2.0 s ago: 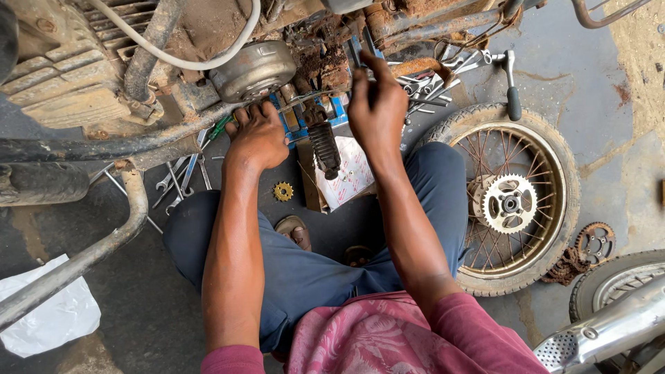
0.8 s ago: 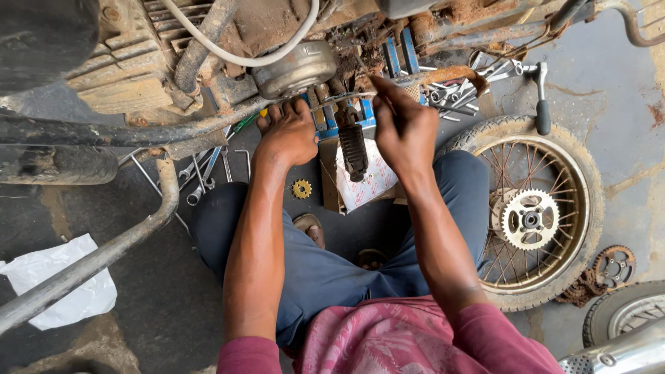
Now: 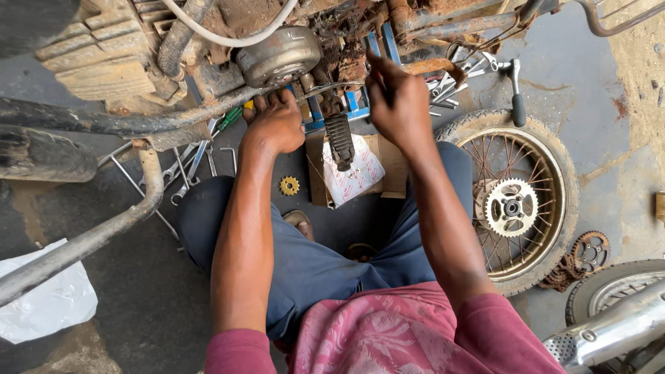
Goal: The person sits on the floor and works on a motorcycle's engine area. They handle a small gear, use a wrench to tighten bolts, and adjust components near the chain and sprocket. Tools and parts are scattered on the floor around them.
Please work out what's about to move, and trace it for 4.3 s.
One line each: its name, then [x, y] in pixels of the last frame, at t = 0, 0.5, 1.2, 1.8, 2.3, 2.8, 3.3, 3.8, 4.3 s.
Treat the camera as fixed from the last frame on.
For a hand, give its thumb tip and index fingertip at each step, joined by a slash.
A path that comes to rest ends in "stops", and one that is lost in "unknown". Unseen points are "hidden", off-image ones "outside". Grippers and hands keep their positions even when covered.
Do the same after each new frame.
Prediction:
small gold sprocket: [289, 186] [289, 186] [317, 179] [353, 170] [350, 99] [346, 31] [350, 26] [350, 20] [349, 17]
small red-handled screwdriver: [368, 50] [370, 170] [375, 178] stops
left hand: [299, 128]/[281, 98] [295, 131]/[289, 101] [296, 138]/[294, 107] [288, 129]/[285, 104] [286, 123]/[284, 106] [289, 131]/[285, 95] [288, 131]/[288, 95] [290, 133]/[288, 101] [291, 131]/[287, 106]
right hand: [371, 80]/[366, 62] [363, 175]/[362, 172] [286, 204]/[275, 189] [359, 180]/[349, 150] [344, 29]/[363, 19] [356, 27]/[355, 24] [339, 24]/[361, 9] [333, 27]/[372, 8] [332, 30]/[369, 7]

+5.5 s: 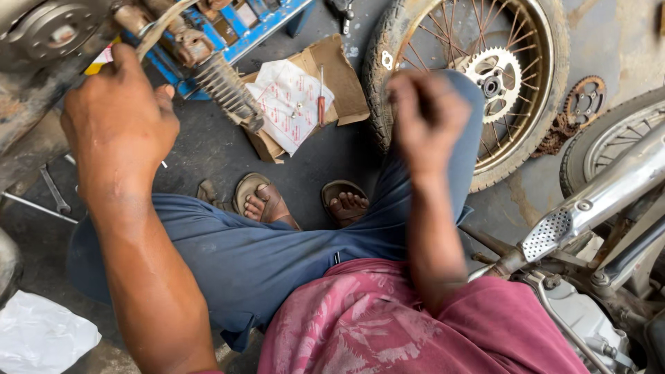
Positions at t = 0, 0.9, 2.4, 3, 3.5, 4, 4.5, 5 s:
small metal sprocket retaining plate: [387, 59] hidden outside hidden hidden hidden hidden hidden
small steel bolt: hidden hidden [132, 4] [86, 15] [84, 7] stops
left hand: [166, 92]/[125, 69] [185, 84]/[136, 54] outside outside outside stops
right hand: [394, 88]/[393, 83] [395, 42]/[400, 39] outside outside outside outside outside outside

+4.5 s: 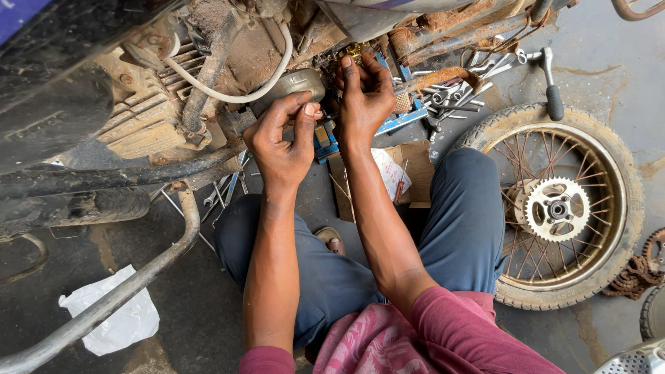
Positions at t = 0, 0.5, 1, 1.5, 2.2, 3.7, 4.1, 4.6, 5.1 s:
left hand: [307, 103]/[307, 92] [308, 104]/[308, 93] [308, 104]/[307, 93] [335, 100]/[333, 86] [343, 92]/[348, 62] [351, 79]/[349, 57] stops
right hand: [348, 61]/[360, 55] [346, 62]/[359, 53] [346, 64]/[369, 55] [343, 65]/[373, 64] [352, 77]/[364, 65] [351, 77]/[358, 61] [360, 62]/[358, 59] stops

